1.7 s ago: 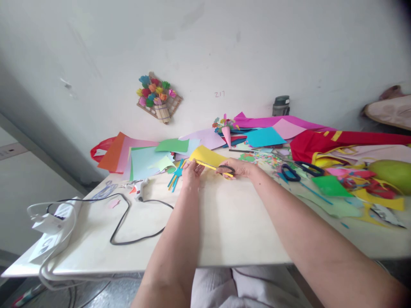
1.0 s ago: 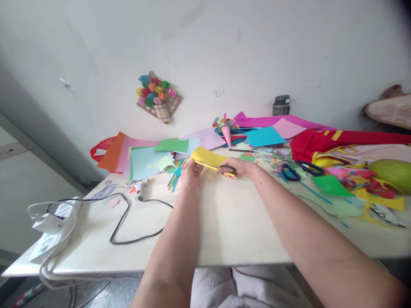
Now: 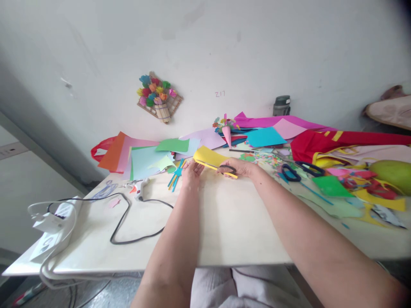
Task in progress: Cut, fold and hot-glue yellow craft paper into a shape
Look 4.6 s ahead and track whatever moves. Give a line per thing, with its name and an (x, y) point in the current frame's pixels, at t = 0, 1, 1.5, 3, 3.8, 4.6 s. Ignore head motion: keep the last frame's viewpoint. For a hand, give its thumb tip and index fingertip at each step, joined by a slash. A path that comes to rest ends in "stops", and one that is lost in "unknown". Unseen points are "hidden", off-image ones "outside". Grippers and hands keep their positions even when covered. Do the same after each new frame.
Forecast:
left hand: (195, 160)/(194, 160) (197, 159)/(197, 160) (201, 160)/(199, 162) (204, 160)/(201, 163) stops

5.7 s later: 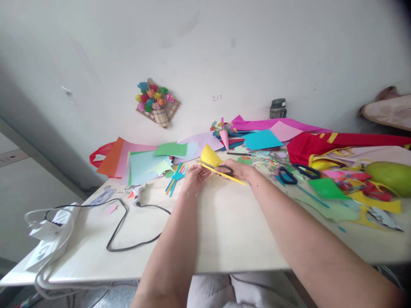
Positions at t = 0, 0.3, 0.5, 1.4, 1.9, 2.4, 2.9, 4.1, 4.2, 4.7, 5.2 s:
yellow paper sheet: (210, 156) (210, 156) (209, 156) (209, 154) (207, 157) (210, 162) (228, 176) (211, 150) (211, 149) (211, 164) (202, 160)
black-handled scissors: (218, 169) (218, 169) (217, 169) (217, 169) (217, 170) (213, 171) (216, 157) (218, 159) (218, 158) (224, 155) (231, 157)
thin yellow paper strip: hidden hidden hidden (213, 171) (201, 167) (191, 169) (175, 164) (169, 182) stops
left hand: (203, 166)/(201, 168) (204, 166)/(202, 168) (204, 166)/(202, 168) (197, 164)/(194, 167) (191, 162)/(190, 164) (193, 162)/(192, 166) (178, 169)/(179, 166) (210, 160)/(219, 163) (211, 161)/(218, 164) (209, 165)/(208, 168) (195, 164)/(194, 163)
right hand: (215, 172)/(218, 175) (213, 171)/(216, 174) (213, 173)/(216, 175) (215, 173)/(218, 175) (214, 174)/(213, 170) (209, 171)/(212, 176) (221, 156)/(211, 160) (222, 152)/(213, 162) (222, 152)/(214, 163) (226, 148)/(214, 156) (226, 158)/(230, 160)

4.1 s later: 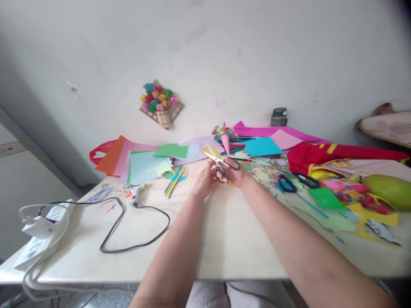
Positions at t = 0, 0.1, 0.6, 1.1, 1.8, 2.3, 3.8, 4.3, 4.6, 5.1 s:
yellow paper sheet: (213, 154) (214, 153) (212, 168) (204, 163) (207, 170) (199, 166) (212, 169) (212, 172) (209, 169) (206, 161)
black-handled scissors: (221, 163) (221, 162) (227, 159) (232, 161) (233, 168) (243, 169) stops
left hand: (212, 163)/(220, 167) (213, 164)/(219, 168) (211, 169)/(209, 171) (196, 167)/(195, 166) (198, 170)/(196, 166) (192, 169)/(192, 165) (193, 165)/(195, 168) (190, 163)/(191, 171) (187, 161)/(190, 167) (191, 165)/(185, 163)
right hand: (224, 156)/(214, 166) (225, 156)/(215, 167) (229, 153)/(216, 160) (228, 163)/(231, 165) (234, 170)/(236, 168) (217, 171)/(210, 163) (222, 166)/(227, 171) (223, 164)/(229, 170) (222, 162)/(224, 165) (224, 163)/(224, 161)

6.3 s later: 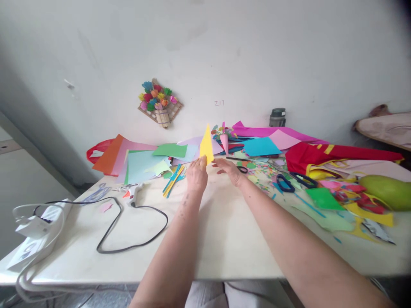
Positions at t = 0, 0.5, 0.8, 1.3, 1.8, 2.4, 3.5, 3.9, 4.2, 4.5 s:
yellow paper sheet: (206, 146) (211, 168) (211, 168) (210, 161) (193, 151) (205, 172) stops
left hand: (203, 167)/(208, 164) (214, 182)/(210, 178) (214, 181)/(209, 175) (213, 179)/(213, 167) (189, 160)/(192, 157) (189, 167)/(182, 163) (212, 182)/(212, 182) (212, 181)/(212, 183) (212, 181)/(212, 180) (213, 180)/(213, 171)
right hand: (216, 161)/(211, 161) (220, 173)/(220, 170) (221, 172)/(220, 169) (220, 167)/(219, 165) (211, 165)/(214, 158) (217, 178)/(215, 180) (223, 182)/(223, 180) (224, 180)/(225, 180) (223, 180)/(227, 181) (223, 181)/(229, 179)

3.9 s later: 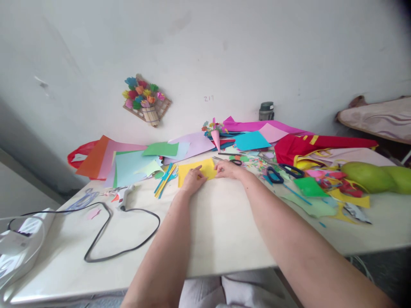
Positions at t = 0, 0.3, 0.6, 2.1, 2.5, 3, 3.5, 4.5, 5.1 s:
left hand: (205, 179)/(204, 180) (205, 178)/(205, 177) (206, 177)/(205, 168) (210, 176)/(203, 168) (204, 179)/(199, 169) (202, 184)/(200, 181) (201, 182)/(200, 182) (200, 182)/(197, 180) (203, 180)/(196, 169)
right hand: (216, 177)/(218, 176) (216, 176)/(220, 177) (216, 177)/(221, 175) (213, 164)/(212, 165) (209, 174)/(208, 173) (209, 181)/(209, 179) (207, 180)/(210, 179) stops

